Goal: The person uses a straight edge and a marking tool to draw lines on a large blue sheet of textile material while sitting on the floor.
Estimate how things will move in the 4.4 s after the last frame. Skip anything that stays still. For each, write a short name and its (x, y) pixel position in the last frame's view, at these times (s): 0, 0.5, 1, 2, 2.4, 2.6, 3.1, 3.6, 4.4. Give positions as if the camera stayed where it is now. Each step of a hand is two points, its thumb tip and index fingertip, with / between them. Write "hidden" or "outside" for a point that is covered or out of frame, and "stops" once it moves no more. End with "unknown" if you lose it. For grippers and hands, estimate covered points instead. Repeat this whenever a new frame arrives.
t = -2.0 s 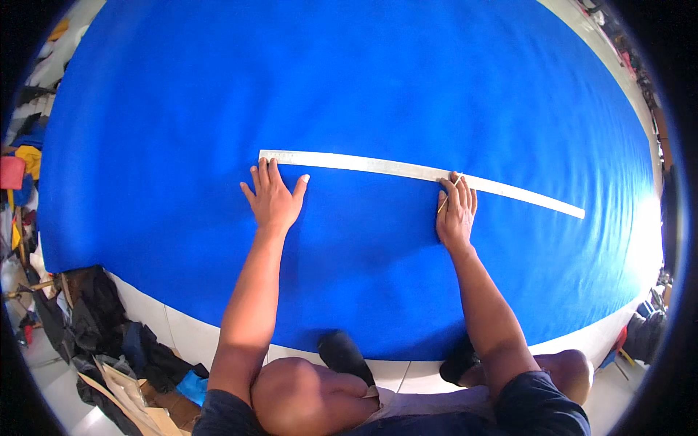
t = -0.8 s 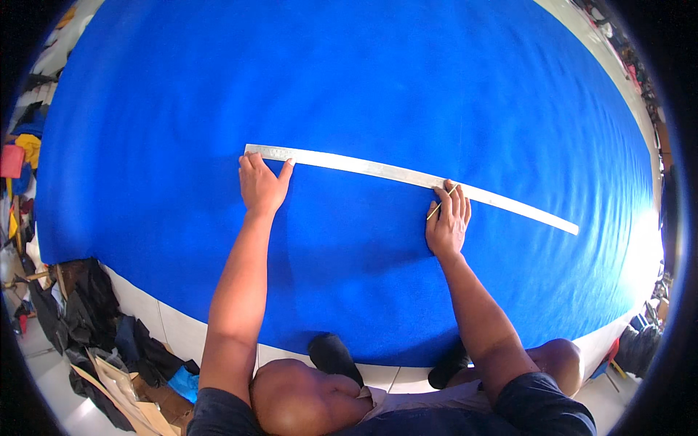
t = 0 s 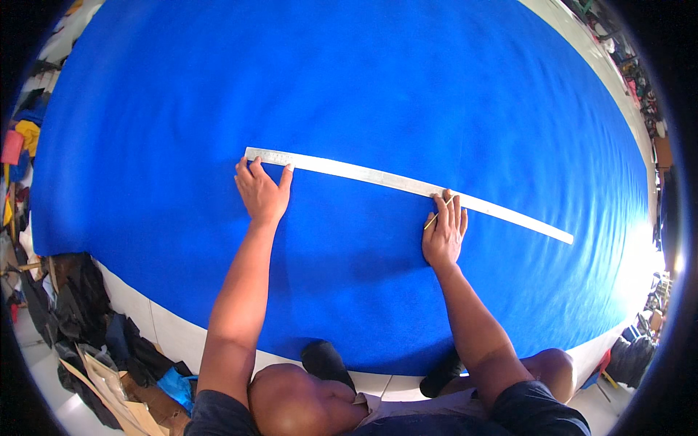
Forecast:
long metal ruler: (413, 185) (413, 185) (413, 185) (410, 182) (402, 181) (400, 179) (398, 179) stops
left hand: (289, 166)/(254, 157) (288, 166)/(254, 159) (287, 165)/(251, 158) (277, 162)/(239, 154) (266, 161)/(229, 153) stops
right hand: (434, 216)/(438, 195) (433, 215)/(440, 195) (432, 215)/(440, 196) (434, 217)/(436, 201) (433, 216)/(436, 201) (433, 216)/(436, 201) (433, 217)/(435, 208) stops

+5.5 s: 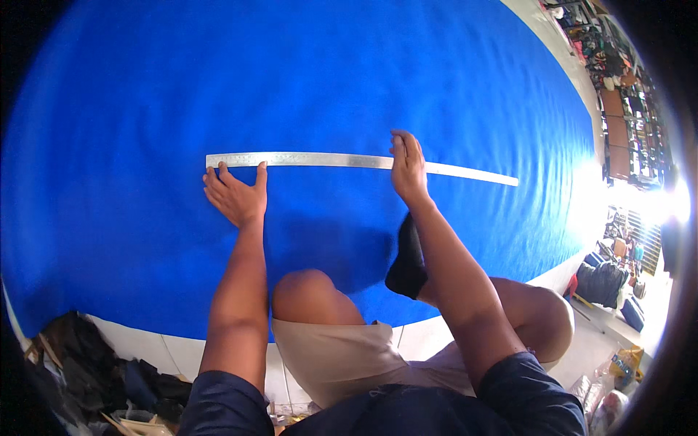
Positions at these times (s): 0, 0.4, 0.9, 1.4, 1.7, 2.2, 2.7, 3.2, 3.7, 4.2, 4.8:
long metal ruler: (371, 161) (355, 160) (339, 164) (338, 165) (343, 163) (347, 164) (313, 166) (289, 166) (281, 165) (291, 162) (273, 164)
thin yellow marking pen: (334, 138) (293, 118) (202, 147) (204, 154) (206, 152) (289, 157) (368, 167) (364, 173) (361, 172) (362, 171) (350, 180)
left hand: (263, 165)/(220, 162) (267, 166)/(222, 162) (270, 166)/(224, 165) (271, 168)/(224, 164) (271, 170)/(226, 165) (262, 169)/(220, 170) (191, 179)/(154, 188) (181, 172)/(151, 179) (183, 172)/(153, 176) unknown
right hand: (396, 140)/(396, 132) (275, 130)/(275, 126) (202, 158)/(206, 155) (206, 162)/(208, 156) (207, 159)/(209, 155) (362, 154)/(355, 149) (360, 170)/(363, 161) (351, 172)/(359, 160) (354, 172)/(360, 160) (355, 172)/(360, 159) (348, 175)/(347, 160)

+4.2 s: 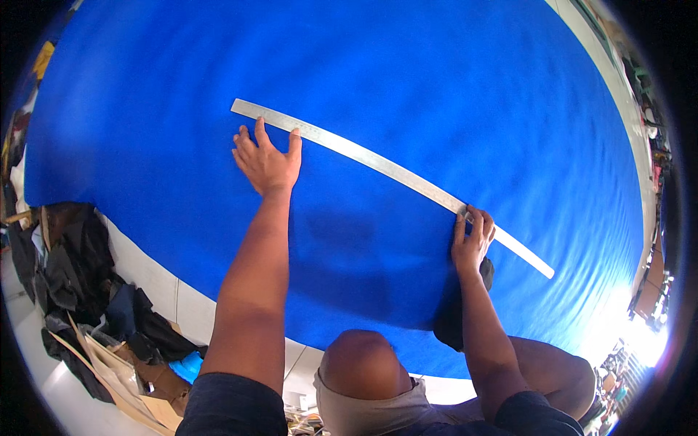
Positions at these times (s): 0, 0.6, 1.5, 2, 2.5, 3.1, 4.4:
long metal ruler: (405, 177) (396, 172) (391, 168) (390, 167) (390, 167) (385, 166) (345, 148)
thin yellow marking pen: (468, 219) (455, 223) (450, 222) (450, 222) (450, 222) (459, 212) (221, 73)
right hand: (461, 217)/(471, 207) (455, 217)/(461, 202) (451, 216)/(455, 198) (451, 216)/(455, 198) (452, 216)/(456, 197) (459, 208)/(465, 194) (215, 87)/(219, 85)

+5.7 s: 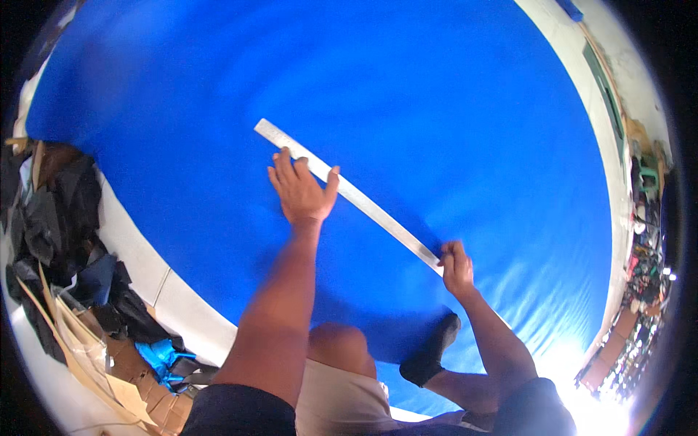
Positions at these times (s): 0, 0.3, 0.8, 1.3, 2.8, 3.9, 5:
long metal ruler: (384, 219) (403, 240) (504, 242) (502, 290) (595, 116) (575, 53) (526, 114)
left hand: (333, 170)/(302, 156) (324, 163)/(293, 147) (294, 148)/(264, 130) (264, 368)/(262, 352) unknown
right hand: (443, 248)/(441, 239) (446, 286)/(459, 277) (543, 286)/(541, 288) (496, 387)/(500, 389) (607, 126)/(604, 147) (570, 45)/(578, 57) (478, 211)/(467, 219)

